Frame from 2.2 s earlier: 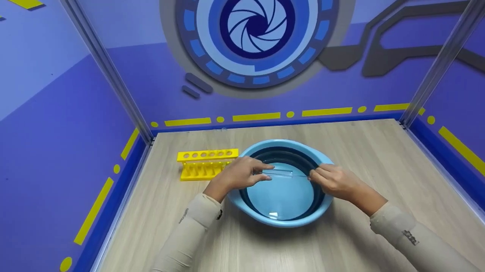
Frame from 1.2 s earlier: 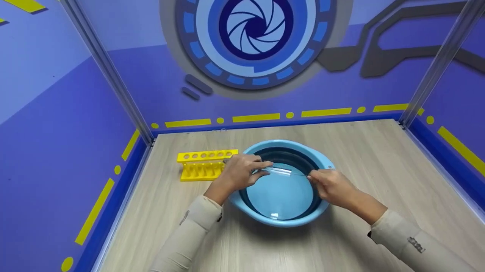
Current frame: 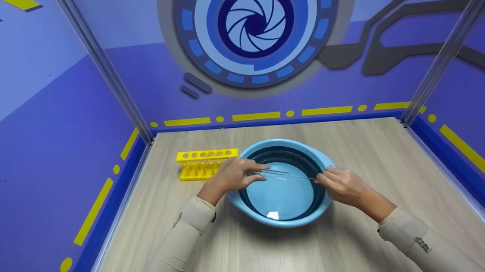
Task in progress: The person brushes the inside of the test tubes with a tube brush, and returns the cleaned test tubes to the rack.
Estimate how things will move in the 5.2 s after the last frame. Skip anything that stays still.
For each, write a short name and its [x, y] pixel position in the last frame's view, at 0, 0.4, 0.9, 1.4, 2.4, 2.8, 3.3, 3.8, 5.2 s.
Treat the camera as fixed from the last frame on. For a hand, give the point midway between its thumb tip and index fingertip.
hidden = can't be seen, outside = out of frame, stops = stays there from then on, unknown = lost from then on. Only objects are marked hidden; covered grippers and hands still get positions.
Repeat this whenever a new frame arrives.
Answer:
wire tube brush: [286, 175] [290, 175] [290, 175] [290, 174] [290, 171] [292, 170] [293, 169] [299, 169] [306, 164]
clear glass test tube: [260, 171] [259, 170] [256, 171] [251, 170] [245, 169] [244, 170] [241, 167] [240, 168] [236, 166]
left hand: [271, 175] [270, 174] [266, 173] [260, 172] [254, 170] [253, 172] [250, 169] [250, 169] [246, 166]
right hand: [318, 184] [322, 184] [323, 185] [322, 183] [329, 183] [333, 179] [336, 181] [344, 181] [350, 175]

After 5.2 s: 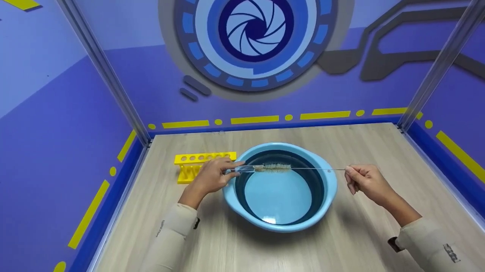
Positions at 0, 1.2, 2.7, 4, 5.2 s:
wire tube brush: [305, 168] [300, 170] [279, 176] [275, 175] [280, 180]
clear glass test tube: [235, 169] [235, 170] [258, 174] [255, 171] [258, 177]
left hand: [244, 170] [243, 172] [266, 175] [267, 174] [269, 180]
right hand: [349, 180] [341, 183] [307, 188] [304, 189] [311, 188]

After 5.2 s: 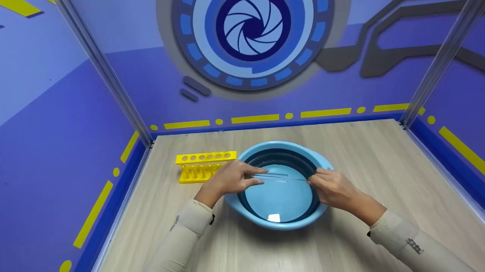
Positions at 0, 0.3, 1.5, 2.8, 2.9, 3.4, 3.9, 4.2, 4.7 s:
wire tube brush: [279, 178] [280, 180] [286, 177] [293, 179] [296, 178] [303, 179] [318, 168] [315, 170] [311, 180]
clear glass test tube: [258, 175] [255, 177] [247, 174] [238, 176] [236, 177] [231, 175] [224, 172] [220, 169] [200, 161]
left hand: [268, 179] [266, 180] [257, 177] [250, 179] [250, 179] [245, 178] [232, 176] [228, 171] [212, 159]
right hand: [310, 186] [311, 188] [321, 187] [337, 189] [340, 189] [347, 190] [360, 190] [358, 189] [345, 189]

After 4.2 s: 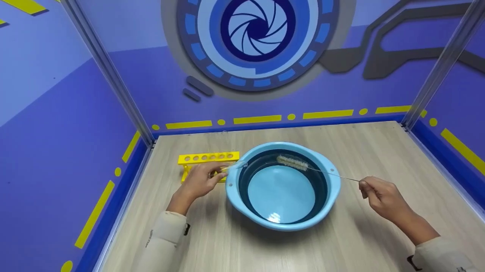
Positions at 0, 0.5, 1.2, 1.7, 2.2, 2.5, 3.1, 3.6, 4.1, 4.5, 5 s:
wire tube brush: [319, 171] [315, 181] [310, 181] [310, 181] [310, 181] [310, 182] [309, 182] [310, 180] stops
clear glass test tube: [224, 169] [204, 161] [191, 145] [193, 143] [199, 146] [200, 149] stops
clear glass test tube: [209, 151] [209, 151] [209, 151] [209, 151] [209, 151] [209, 151] [209, 151] [209, 151] [209, 149] [207, 145] [208, 141]
left hand: [231, 172] [216, 159] [202, 146] [204, 144] [208, 146] [210, 150] [207, 140] [215, 141] [213, 140] [210, 131] [210, 125]
right hand: [362, 191] [349, 190] [342, 192] [342, 193] [342, 194] [342, 195] [341, 196] [344, 194] [343, 188] stops

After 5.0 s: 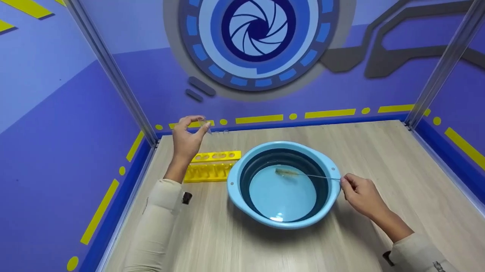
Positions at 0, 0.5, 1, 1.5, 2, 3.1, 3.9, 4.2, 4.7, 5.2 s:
wire tube brush: [311, 176] [308, 175] [309, 174] [309, 174] [309, 174] [316, 167] [315, 157] stops
clear glass test tube: [208, 141] [214, 147] [221, 149] [230, 157] [236, 160] [235, 160] [238, 161] stops
left hand: [211, 124] [221, 132] [230, 135] [251, 148] [254, 157] [253, 158] [261, 161] [263, 161] [265, 163] [267, 164]
right hand: [343, 187] [343, 180] [343, 179] [342, 181] [339, 178] [357, 169] [363, 162] [359, 160] stops

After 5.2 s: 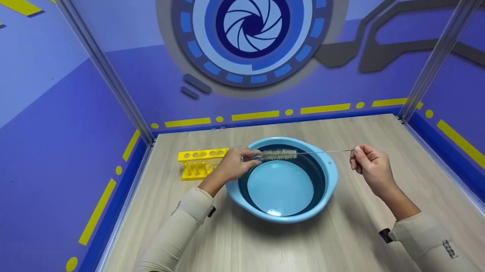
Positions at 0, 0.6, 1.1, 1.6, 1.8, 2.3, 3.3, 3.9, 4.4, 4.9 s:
wire tube brush: [309, 153] [298, 154] [290, 156] [284, 159] [281, 160] [272, 162] stops
clear glass test tube: [238, 159] [235, 161] [236, 161] [238, 160] [241, 161] [251, 161] stops
left hand: [265, 160] [264, 162] [267, 161] [272, 163] [273, 162] [280, 164] [284, 166] [285, 169] [289, 164] [286, 167]
right hand: [354, 156] [339, 156] [332, 160] [324, 166] [320, 169] [305, 172] [300, 176] [300, 173] [306, 173] [302, 177]

